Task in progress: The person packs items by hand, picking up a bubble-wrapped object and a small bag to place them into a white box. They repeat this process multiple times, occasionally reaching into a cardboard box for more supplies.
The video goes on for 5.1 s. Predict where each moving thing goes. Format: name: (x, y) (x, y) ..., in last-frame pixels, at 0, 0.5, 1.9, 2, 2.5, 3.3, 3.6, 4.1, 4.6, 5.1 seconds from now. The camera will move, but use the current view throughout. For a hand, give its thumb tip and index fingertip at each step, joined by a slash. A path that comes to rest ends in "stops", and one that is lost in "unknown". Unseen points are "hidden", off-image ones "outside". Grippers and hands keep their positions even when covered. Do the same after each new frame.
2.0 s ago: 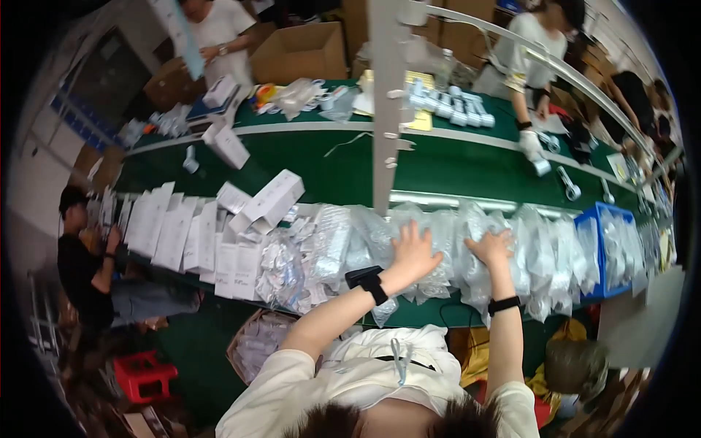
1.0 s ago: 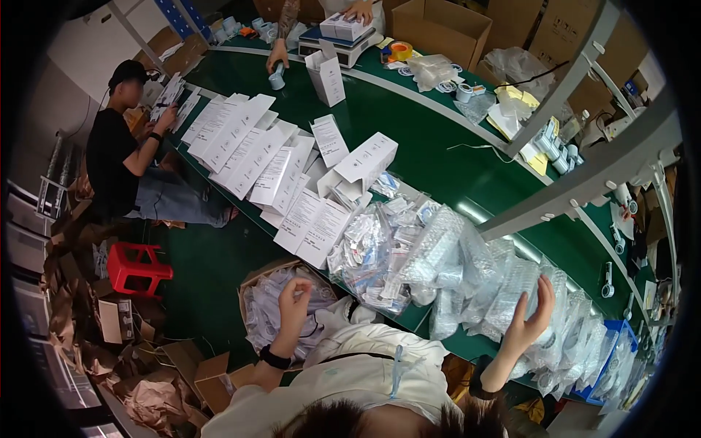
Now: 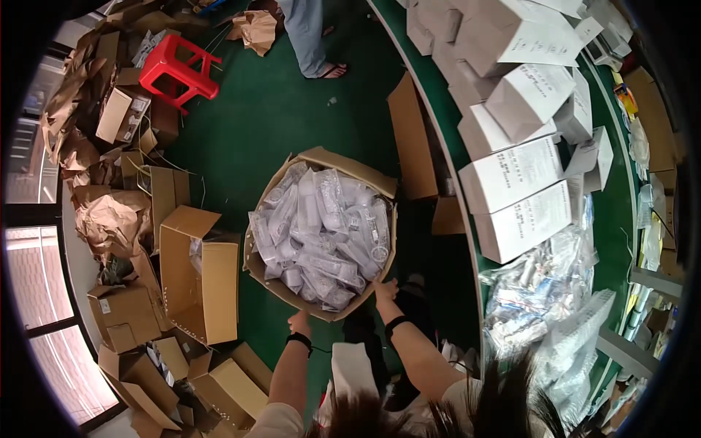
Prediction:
cardboard box of bagged items: (321, 233) (331, 228) (365, 230) stops
white product box: (552, 143) (552, 143) (552, 143) (555, 137) (549, 146) (665, 231) (613, 230) (588, 224) (604, 206) (617, 197)
bubble-wrapped handheld fan: (587, 326) (587, 326) (587, 326) (587, 326) (587, 326) (587, 326) (574, 342) (668, 266) (621, 216) (625, 203)
small clear accessory bag: hidden hidden hidden hidden hidden hidden hidden hidden (620, 280) (589, 271)
left hand: (309, 317)/(302, 314) (312, 301)/(311, 297) (593, 166)/(600, 146) (580, 165)/(588, 153) (631, 255)/(640, 240) unknown

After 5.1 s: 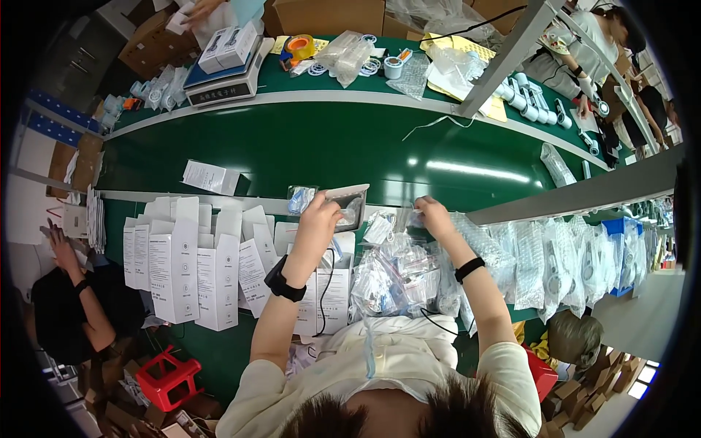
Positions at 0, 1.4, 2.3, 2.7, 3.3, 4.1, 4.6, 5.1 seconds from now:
white product box: (345, 208) (336, 192) (288, 147) stops
white product box: (333, 293) (333, 293) (333, 293) (333, 293) (347, 270) (372, 276) (349, 230) (360, 216)
bubble-wrapped handheld fan: (556, 166) (556, 166) (556, 166) (556, 166) (556, 166) (556, 166) (489, 155) (448, 151)
small clear accessory bag: (412, 217) (337, 199) (290, 141) (290, 141) (290, 141) hidden hidden hidden
small bag with blue contents: (301, 199) (301, 199) (251, 196) hidden hidden hidden hidden hidden
left hand: (341, 215)/(338, 209) (297, 245)/(287, 236) (353, 310)/(351, 303) (384, 287)/(384, 262) (353, 293)/(345, 283) (354, 339)/(290, 284) (357, 256)/(323, 207) (366, 241)/(341, 209)
right hand: (423, 216)/(419, 207) (350, 216)/(372, 159) (269, 198)/(260, 196) (428, 228)/(428, 227) (358, 293)/(356, 243) (405, 329)/(422, 234) (469, 136)/(476, 126) (444, 138)/(462, 117)

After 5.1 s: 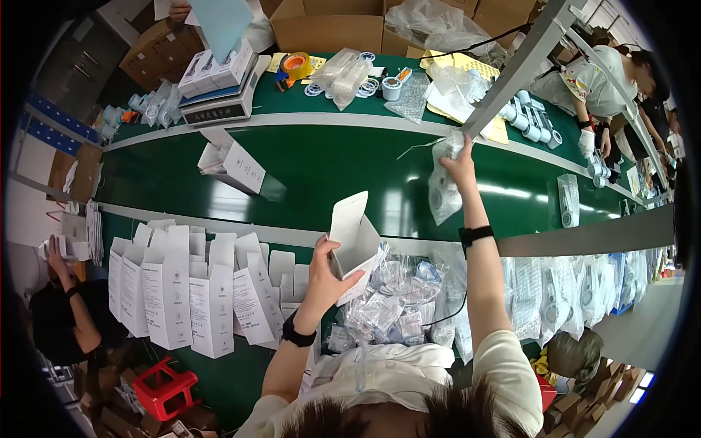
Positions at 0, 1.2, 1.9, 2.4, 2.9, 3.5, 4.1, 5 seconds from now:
white product box: (353, 250) (326, 276) (320, 277) (313, 278) (313, 287) (350, 156) (193, 203) (193, 203)
white product box: (303, 329) (303, 329) (303, 329) (303, 329) (303, 329) (302, 304) (346, 311) (332, 252)
bubble-wrapped handheld fan: (446, 178) (327, 274) (322, 279) hidden hidden hidden hidden hidden
bubble-wrapped handheld fan: (568, 200) (568, 200) (568, 200) (568, 200) (568, 200) (568, 200) (568, 200) (463, 187)
small clear accessory bag: hidden (377, 254) (355, 272) (319, 285) (322, 276) (356, 145) (314, 156) (314, 156)
left hand: (359, 275)/(332, 245) (330, 279)/(322, 273) (321, 272)/(315, 269) (320, 271)/(316, 266) (293, 304)/(289, 298) (327, 340)/(309, 319) (343, 342)/(325, 325) (343, 282)/(322, 254)
right hand: (442, 164)/(461, 141) (385, 241)/(385, 236) (365, 261)/(359, 257) (345, 288)/(336, 282) (347, 298)/(329, 277) (352, 171)/(378, 124) (353, 316)/(379, 253) (458, 175)/(474, 154)

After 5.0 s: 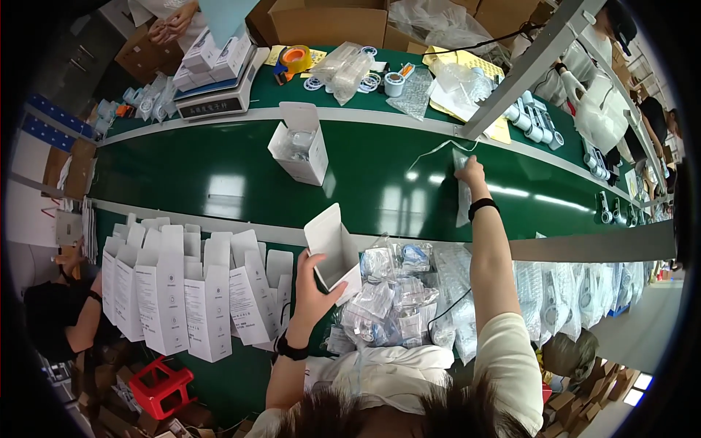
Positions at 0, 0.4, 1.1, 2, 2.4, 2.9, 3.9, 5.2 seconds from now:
white product box: (332, 254) (339, 286) (321, 288) (312, 298) (311, 305) (212, 216) stops
white product box: hidden hidden hidden (269, 314) (269, 314) (269, 314) (325, 265) (332, 278)
bubble-wrapped handheld fan: (463, 186) (376, 234) (319, 304) hidden hidden hidden hidden hidden
bubble-wrapped handheld fan: hidden hidden hidden hidden hidden (463, 294) (457, 273) (370, 247)
small clear accessory bag: hidden hidden (408, 250) (322, 276) (325, 271) (330, 275) stops
left hand: (343, 285)/(321, 256) (353, 277)/(320, 256) (335, 290)/(309, 273) (309, 267)/(303, 266) (310, 268)/(305, 268) (265, 304)/(245, 288) (321, 269)/(302, 253) (359, 283)/(322, 272)
right hand: (458, 173)/(474, 152) (383, 218)/(421, 171) (417, 248)/(411, 232) (336, 299)/(333, 290) (334, 295)/(342, 281) (338, 293)/(333, 248) (450, 261)/(456, 242) (407, 233)/(418, 226)

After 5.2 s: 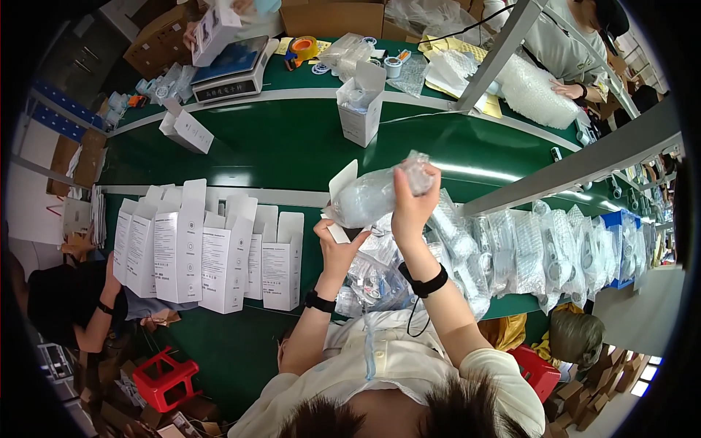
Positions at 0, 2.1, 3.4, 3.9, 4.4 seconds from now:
white product box: (345, 208) (323, 232) (340, 109) stops
white product box: (282, 265) (285, 254) (340, 203) (349, 202) (328, 221)
bubble-wrapped handheld fan: (378, 192) (338, 226) hidden hidden hidden
bubble-wrapped handheld fan: (455, 235) (455, 235) (441, 229) (453, 182) (340, 188)
left hand: (368, 235)/(334, 222) (286, 254)/(269, 240) (347, 234)/(327, 200) (356, 231)/(331, 209) (352, 238)/(318, 233)
right hand: (410, 169)/(419, 164) (353, 236)/(359, 195) (428, 223)/(437, 199) (483, 172)/(491, 153) (334, 199)/(352, 173)

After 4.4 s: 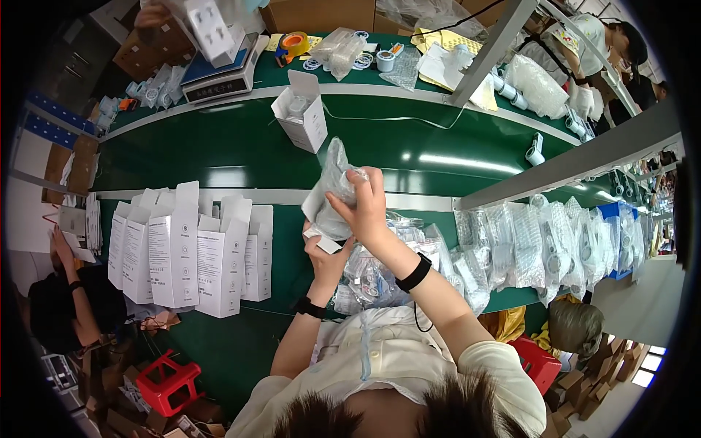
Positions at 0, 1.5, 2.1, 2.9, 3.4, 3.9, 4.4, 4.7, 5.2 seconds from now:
white product box: (324, 219) (310, 230) (312, 237) (307, 234) (338, 186) (388, 129) stops
white product box: (222, 266) (222, 266) (222, 266) (222, 266) (239, 254) (331, 236) (320, 239) (331, 231) (331, 240)
bubble-wrapped handheld fan: (335, 188) hidden (327, 230) hidden hidden hidden hidden hidden hidden
small clear accessory bag: hidden hidden (370, 238) (310, 238) (337, 190) (388, 125) stops
left hand: (349, 236)/(314, 232) (324, 237)/(316, 236) (321, 231)/(312, 229) (317, 230)/(310, 223) (251, 277)/(223, 241) (324, 254)/(303, 229) (325, 264)/(307, 248) (338, 233)/(318, 218) (331, 229)/(315, 204)
right hand: (330, 198)/(348, 171) (353, 225)/(339, 222) (397, 223)/(393, 216) (343, 260)/(337, 239) (343, 220)/(359, 155) (408, 178)/(418, 147) (521, 228)/(533, 222) (512, 233)/(522, 223) (534, 228)/(532, 216)

